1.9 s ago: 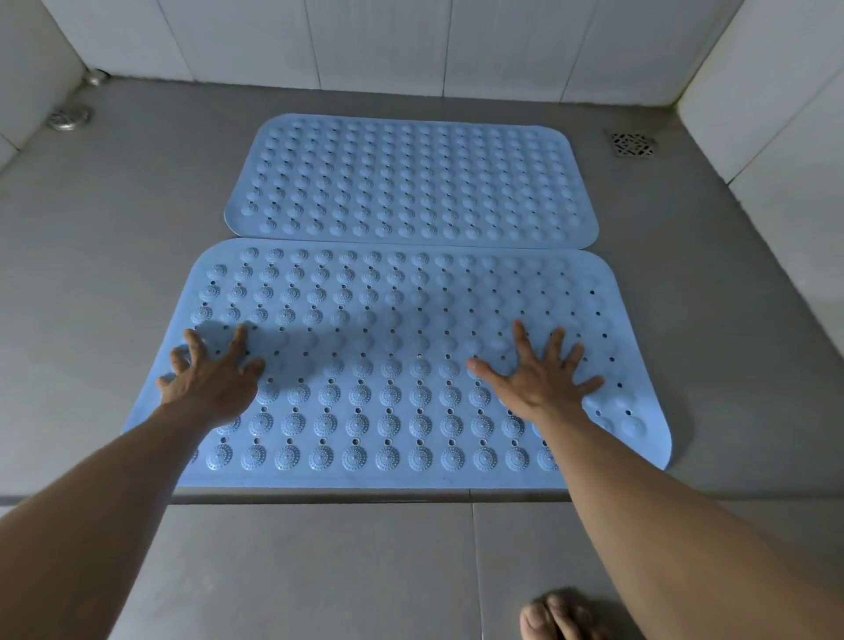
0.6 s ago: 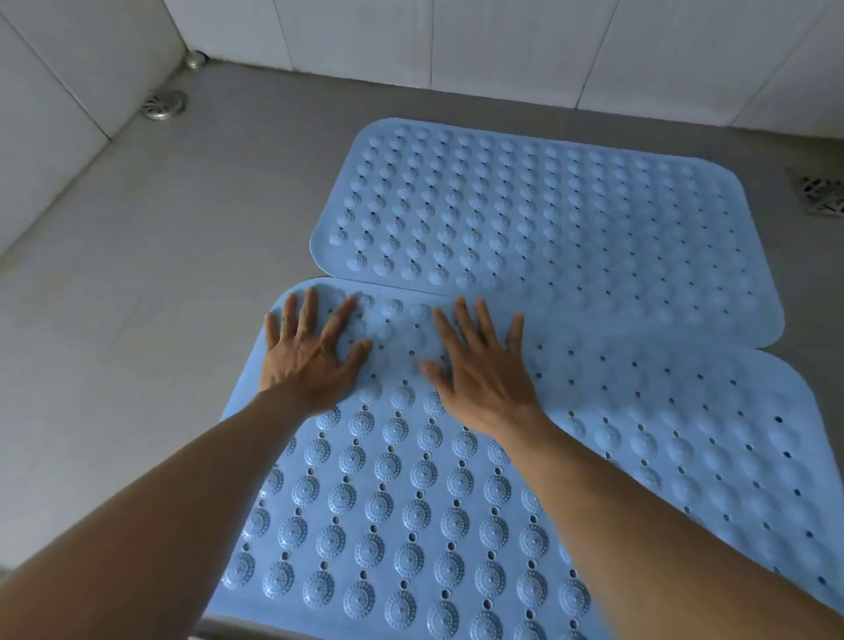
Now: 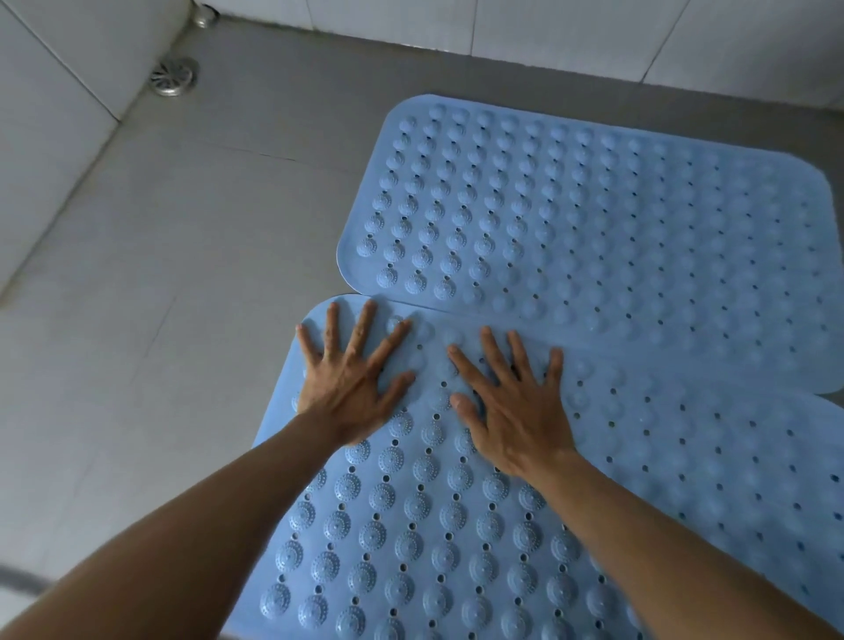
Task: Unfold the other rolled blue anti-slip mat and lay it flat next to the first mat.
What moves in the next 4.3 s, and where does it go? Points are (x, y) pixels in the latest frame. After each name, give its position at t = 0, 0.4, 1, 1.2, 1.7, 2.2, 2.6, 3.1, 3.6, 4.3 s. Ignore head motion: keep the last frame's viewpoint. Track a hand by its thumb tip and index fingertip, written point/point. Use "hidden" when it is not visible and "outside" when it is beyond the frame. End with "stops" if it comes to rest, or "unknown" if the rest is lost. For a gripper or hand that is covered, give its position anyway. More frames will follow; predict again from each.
left hand: (409, 371)/(403, 316) (413, 372)/(414, 321) (512, 402)/(511, 350) (635, 450)/(627, 392) (686, 446)/(663, 380) (677, 435)/(656, 375) (604, 453)/(590, 388) (384, 523)/(366, 451) (389, 509)/(358, 440) (530, 567)/(508, 480)
right hand: (459, 391)/(458, 341) (460, 390)/(447, 349) (636, 433)/(640, 384) (703, 456)/(744, 411) (713, 460)/(755, 400) (712, 454)/(748, 397) (692, 472)/(726, 419) (423, 576)/(477, 490) (408, 580)/(460, 487) (600, 601)/(618, 526)

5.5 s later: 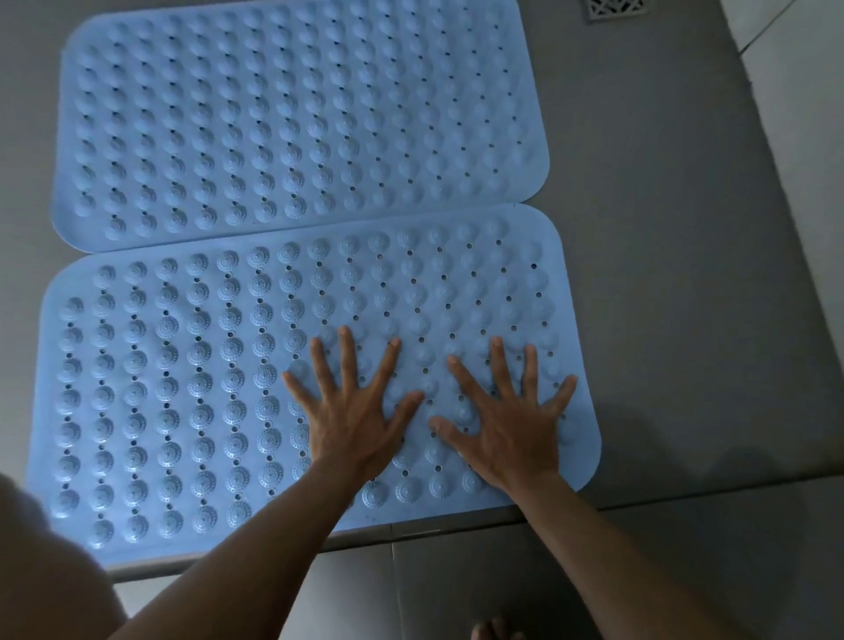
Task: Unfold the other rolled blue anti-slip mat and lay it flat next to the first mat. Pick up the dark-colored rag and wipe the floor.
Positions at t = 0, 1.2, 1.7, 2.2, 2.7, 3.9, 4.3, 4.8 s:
left hand: (415, 392)/(388, 338) (289, 62)/outside unknown
right hand: (436, 418)/(460, 352) (486, 173)/(506, 79) unknown

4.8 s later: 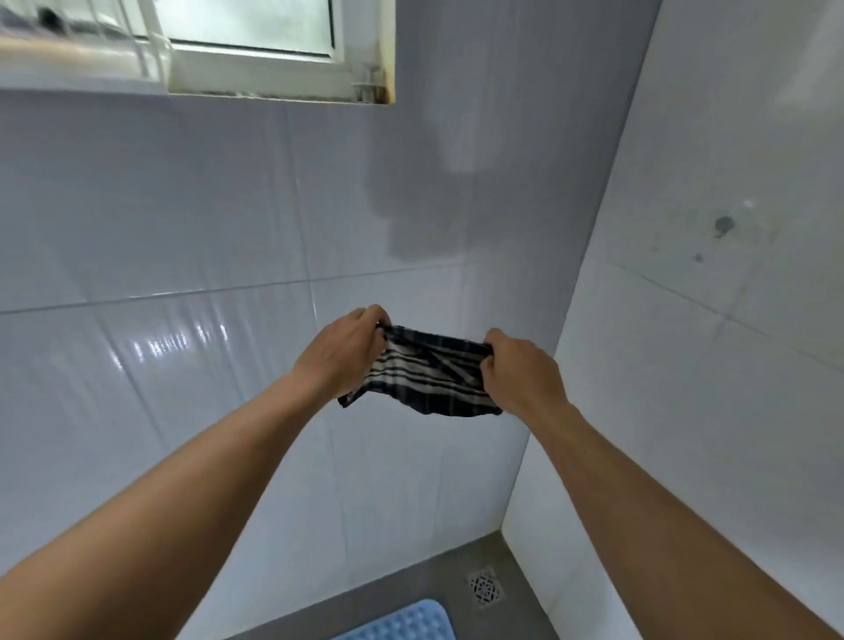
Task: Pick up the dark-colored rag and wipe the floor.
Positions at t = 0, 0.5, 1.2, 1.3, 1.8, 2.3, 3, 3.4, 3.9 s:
dark plaid rag: (433, 372) (324, 435) (296, 577) (296, 590) (292, 639) outside outside (299, 632) (323, 622)
left hand: (379, 323)/(384, 326) (270, 407)/(276, 408) (260, 568)/(264, 567) (262, 581)/(266, 581) (257, 632)/(263, 630) outside outside/(257, 632) (296, 635)/(277, 622) (325, 627)/(305, 611)
right hand: (494, 351)/(492, 356) (374, 421)/(361, 418) (338, 564)/(326, 568) (327, 581)/(324, 582) (320, 625)/(315, 623) (307, 630)/(306, 617) outside/(290, 619) (308, 633)/(313, 609) (336, 621)/(338, 598)

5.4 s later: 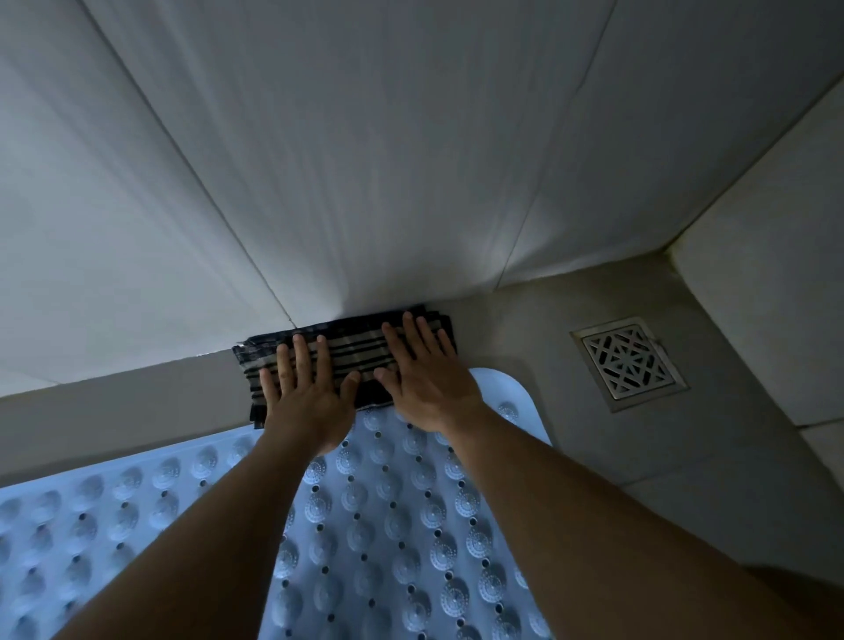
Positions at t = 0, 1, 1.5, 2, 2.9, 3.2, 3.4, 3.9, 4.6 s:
dark plaid rag: (351, 362) (457, 340) (530, 357) (564, 380) (621, 424) (645, 441) (655, 447) (655, 442) (657, 453)
left hand: (351, 372)/(318, 336) (459, 356)/(435, 314) (520, 368)/(518, 315) (549, 368)/(561, 331) (600, 415)/(604, 368) (626, 441)/(607, 387) (640, 449)/(609, 398) (641, 446)/(609, 397) (656, 466)/(615, 419)
right hand: (382, 364)/(390, 320) (488, 349)/(509, 312) (547, 389)/(583, 361) (574, 415)/(624, 392) (648, 460)/(691, 431) (683, 468)/(709, 423) (699, 464)/(712, 414) (697, 451)/(702, 404) (700, 466)/(693, 414)

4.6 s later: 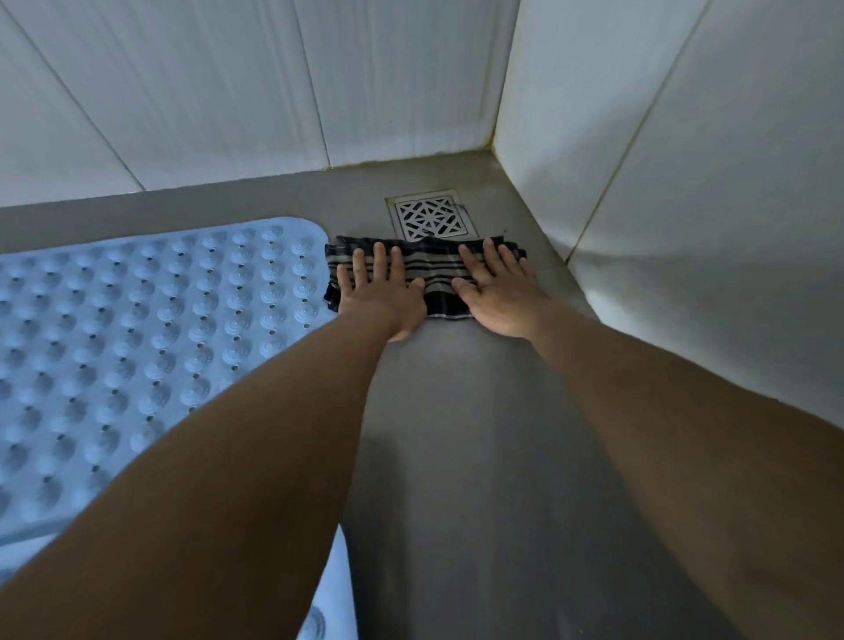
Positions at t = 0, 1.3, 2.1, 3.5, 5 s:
dark plaid rag: (427, 274) (478, 392) (500, 459) outside outside
left hand: (417, 278)/(392, 246) (472, 409)/(431, 366) (496, 476)/(448, 420) outside outside
right hand: (456, 278)/(465, 245) (513, 412)/(517, 354) (543, 473)/(544, 404) outside outside

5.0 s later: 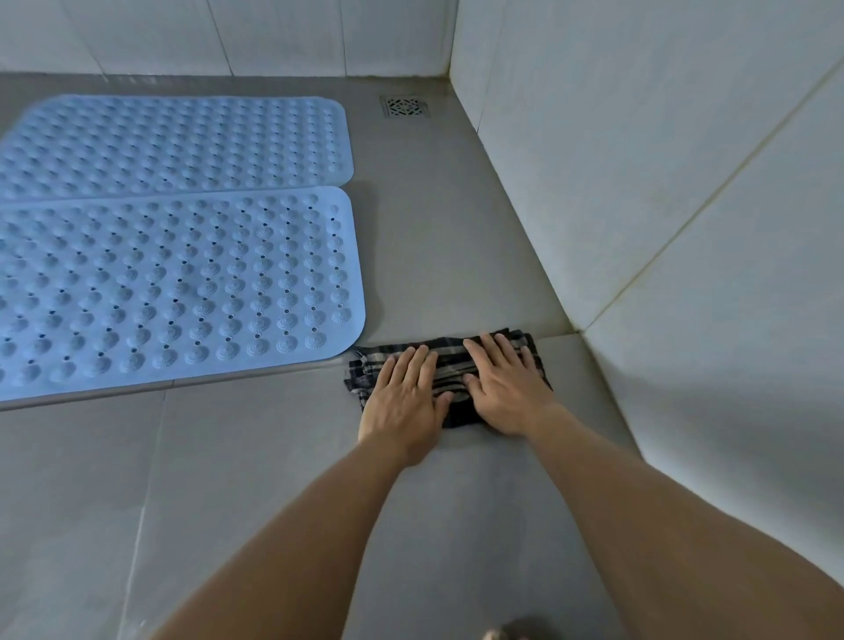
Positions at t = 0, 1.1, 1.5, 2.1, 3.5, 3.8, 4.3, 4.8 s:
dark plaid rag: (448, 377) (287, 406) (232, 413) (123, 431) outside outside outside outside
left hand: (448, 388)/(430, 347) (277, 421)/(259, 371) (215, 414)/(198, 381) (96, 436)/(89, 396) outside outside outside outside
right hand: (467, 373)/(468, 336) (301, 409)/(322, 373) (250, 408)/(269, 379) (144, 435)/(175, 397) outside outside outside outside

